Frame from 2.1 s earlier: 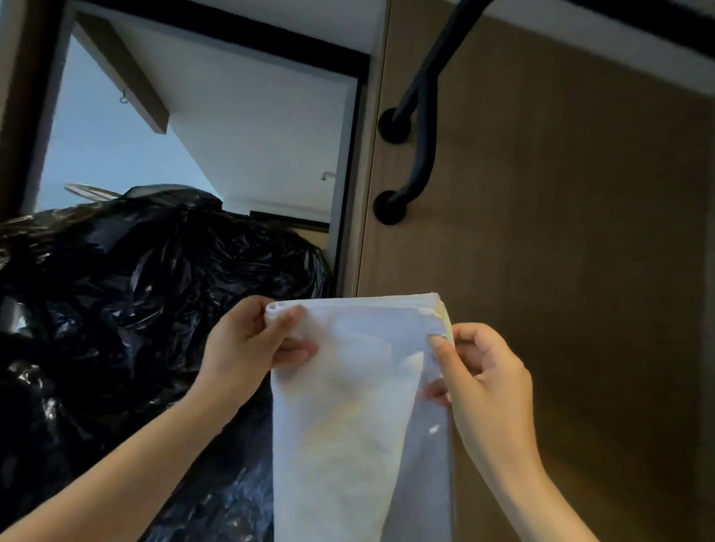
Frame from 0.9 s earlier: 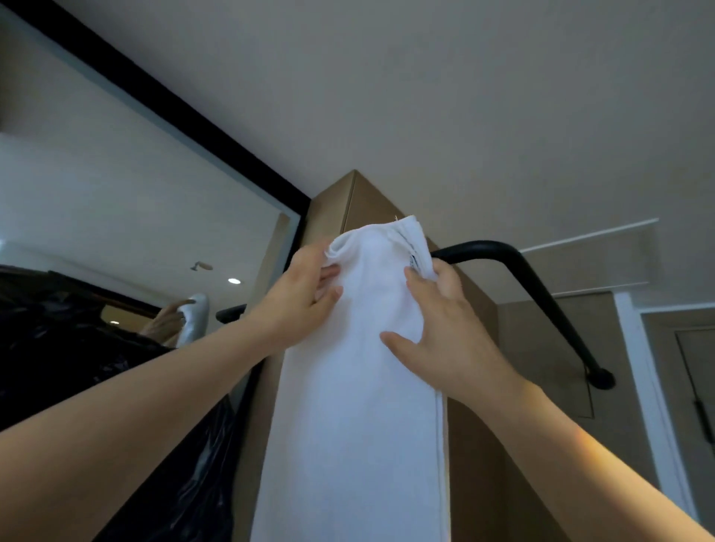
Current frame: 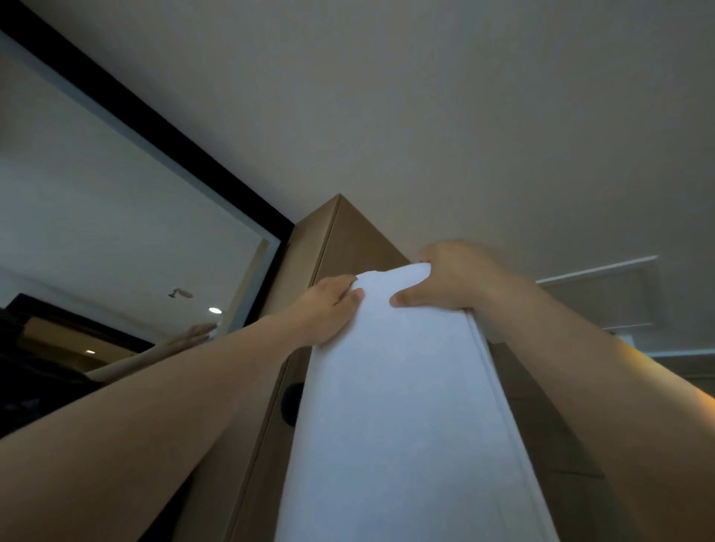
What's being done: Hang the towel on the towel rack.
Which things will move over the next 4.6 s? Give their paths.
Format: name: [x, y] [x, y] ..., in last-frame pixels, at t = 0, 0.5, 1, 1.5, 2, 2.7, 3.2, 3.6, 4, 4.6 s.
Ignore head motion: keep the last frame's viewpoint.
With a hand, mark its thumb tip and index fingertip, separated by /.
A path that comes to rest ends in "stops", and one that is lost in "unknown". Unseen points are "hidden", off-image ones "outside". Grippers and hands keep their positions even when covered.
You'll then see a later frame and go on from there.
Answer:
white towel: [408, 419] [411, 420] [360, 414] [399, 456] [408, 482] [375, 470] [408, 487] [384, 405] [400, 485] [395, 465]
left hand: [360, 287]/[362, 291] [347, 307]/[344, 325] [345, 275]/[344, 274] [433, 372]/[398, 313] [465, 393]/[389, 300] [412, 350]/[402, 340] [482, 347]/[430, 297] [487, 365]/[428, 282] [453, 346]/[449, 355] [442, 328]/[431, 337]
right hand: [391, 298]/[425, 280] [392, 291]/[429, 280] [410, 259]/[433, 283] [409, 258]/[438, 285] [434, 255]/[443, 279] [433, 250]/[468, 279] [440, 251]/[442, 264] [441, 254]/[443, 269] [440, 252]/[450, 272] [516, 349]/[509, 353]

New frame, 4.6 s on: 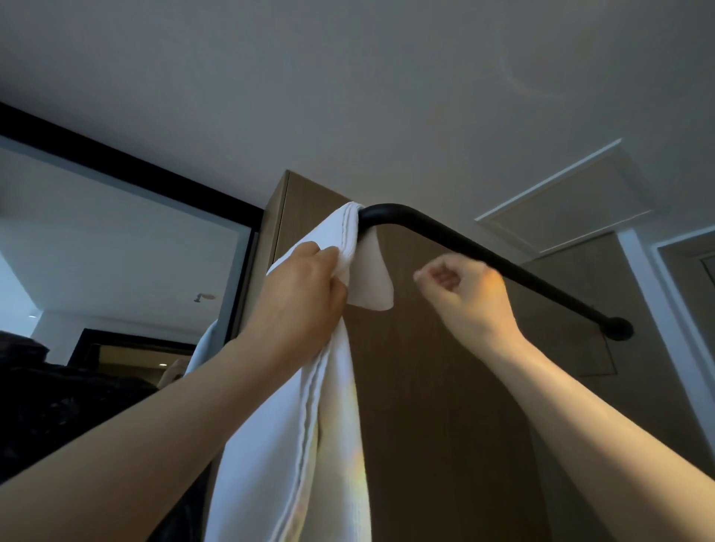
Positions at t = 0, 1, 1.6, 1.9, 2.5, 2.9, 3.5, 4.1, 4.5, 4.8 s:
white towel: [307, 386] [299, 354] [306, 284] [311, 283] [312, 287] [324, 291] [320, 293] [317, 297] stops
left hand: [332, 269]/[329, 279] [321, 260]/[328, 243] [325, 355]/[311, 339] [299, 349]/[286, 356] [313, 343]/[321, 328] [344, 362]/[324, 379] [354, 347]/[346, 371] [333, 359]/[307, 398] [332, 356]/[316, 390] [325, 358]/[296, 403]
right hand: [417, 271]/[418, 276] [384, 276]/[404, 295] [385, 318]/[404, 340] [394, 348]/[408, 370] [370, 383]/[385, 397] [380, 380]/[385, 392] [377, 373]/[374, 372] [379, 386]/[380, 386] [362, 388]/[358, 388] [363, 379]/[366, 395]

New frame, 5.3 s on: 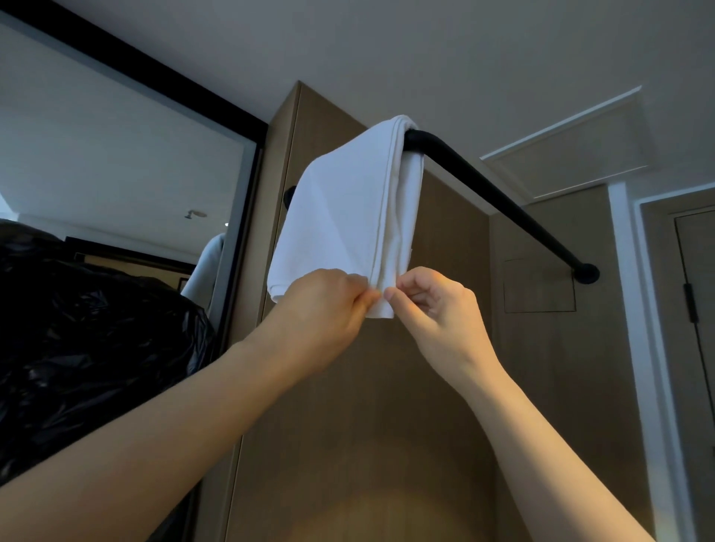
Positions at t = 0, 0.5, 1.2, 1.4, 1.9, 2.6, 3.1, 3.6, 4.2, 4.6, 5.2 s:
white towel: [350, 215] [349, 216] [348, 227] [349, 229] [351, 229] [350, 229] [347, 228] [350, 227] [346, 231] [351, 240] [321, 247]
left hand: [374, 285]/[353, 314] [362, 263]/[348, 266] [289, 247]/[313, 268] [286, 253]/[321, 269] [296, 253]/[333, 265] [298, 251]/[345, 261] [299, 253]/[344, 263] [311, 259]/[331, 274] [331, 207]/[320, 180] [397, 138]/[379, 134] [356, 150]/[354, 154]
right hand: [389, 287]/[391, 298] [378, 202]/[407, 215] [375, 229]/[403, 209] [369, 255]/[398, 225] [371, 259]/[381, 258] [370, 266]/[378, 270] [367, 261]/[377, 278] [375, 265]/[394, 293] [372, 265]/[389, 263] [380, 215]/[401, 184] [344, 232]/[358, 197]

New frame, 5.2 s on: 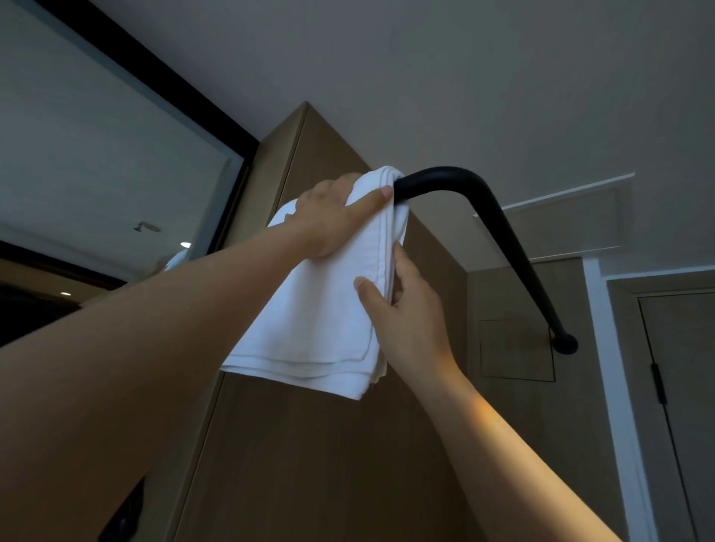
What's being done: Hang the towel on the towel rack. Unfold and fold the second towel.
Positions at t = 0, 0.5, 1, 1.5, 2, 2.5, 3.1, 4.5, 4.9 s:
white towel: [324, 291] [329, 290] [322, 264] [331, 265] [331, 272] hidden hidden hidden hidden
left hand: [389, 180]/[373, 186] [353, 224]/[325, 206] [369, 336]/[333, 259] [354, 320]/[348, 278] [342, 381]/[314, 357] unknown
right hand: [361, 277]/[380, 235] [352, 324]/[376, 321] [375, 325]/[378, 343] [373, 337]/[374, 357] [397, 415]/[391, 389] outside unknown

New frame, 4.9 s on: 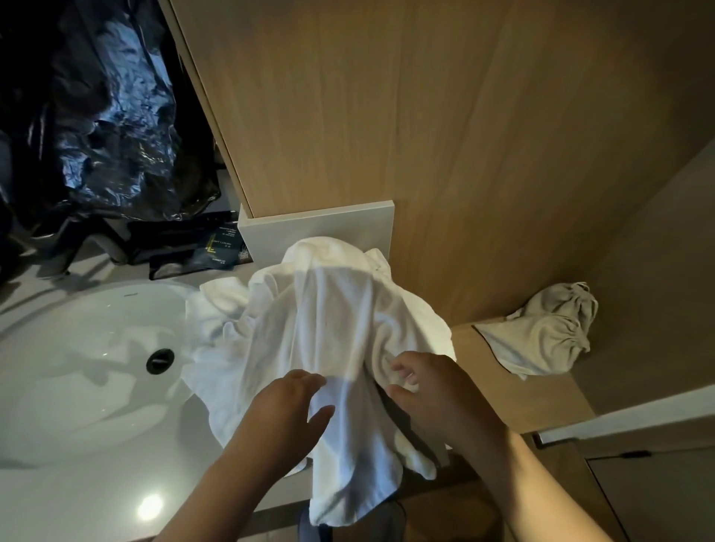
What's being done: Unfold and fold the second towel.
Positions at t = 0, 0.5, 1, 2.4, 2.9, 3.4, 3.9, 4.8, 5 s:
white towel: [335, 358] [335, 358] [335, 358] [275, 286] [286, 332] [299, 273] [325, 337] [300, 277] [328, 291]
left hand: [338, 398]/[334, 365] [313, 388]/[309, 356] [288, 389]/[282, 399] [67, 156]/[85, 163] [187, 220]/[137, 227] [143, 133]/[108, 135] [300, 244]/[297, 245] [166, 110]/[183, 136] [263, 153]/[245, 78]
right hand: [385, 378]/[387, 360] [357, 365]/[366, 363] [355, 356]/[359, 332] [206, 34]/[266, 73] [300, 200]/[350, 225] outside/[344, 9] [263, 176]/[331, 224] [297, 85]/[301, 112] [319, 140]/[309, 154]

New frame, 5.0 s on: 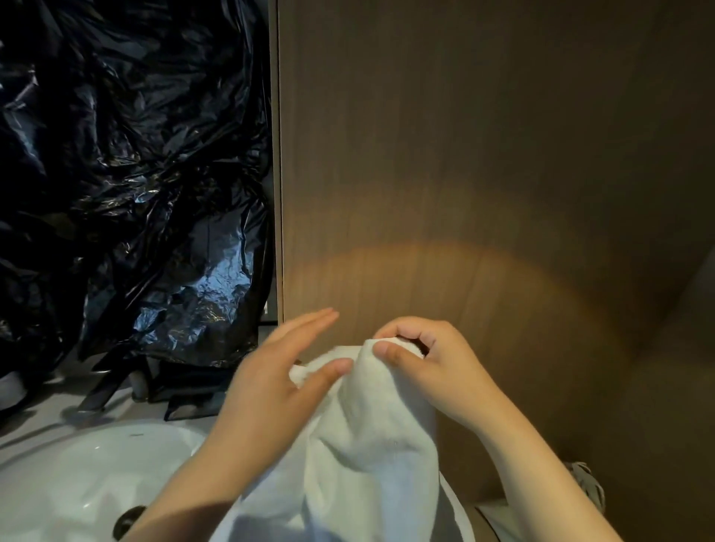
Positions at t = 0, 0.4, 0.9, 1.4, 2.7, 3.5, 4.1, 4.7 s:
white towel: [357, 453] [348, 475] [333, 388] [349, 472] [329, 496] [311, 504] [314, 509] [291, 480]
left hand: [352, 358]/[344, 313] [340, 367]/[333, 394] [253, 240]/[255, 263] [354, 378]/[369, 344] [289, 422]/[267, 469] [295, 451]/[302, 440] [314, 455]/[323, 439] [254, 352]/[280, 336]
right hand: [376, 345]/[370, 354] [361, 364]/[375, 389] [409, 261]/[426, 284] [366, 369]/[370, 388] [360, 456]/[352, 438] [326, 450]/[327, 454] [326, 444]/[329, 447] [288, 367]/[293, 373]

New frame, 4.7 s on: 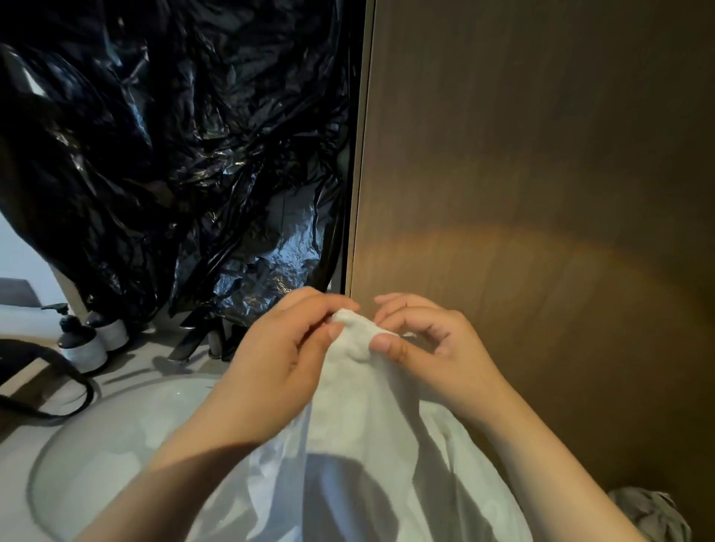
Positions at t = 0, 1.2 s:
white towel: [369, 453] [345, 400]
left hand: [338, 322]/[362, 309] [302, 209]/[317, 204]
right hand: [368, 341]/[371, 348] [420, 381]/[439, 402]

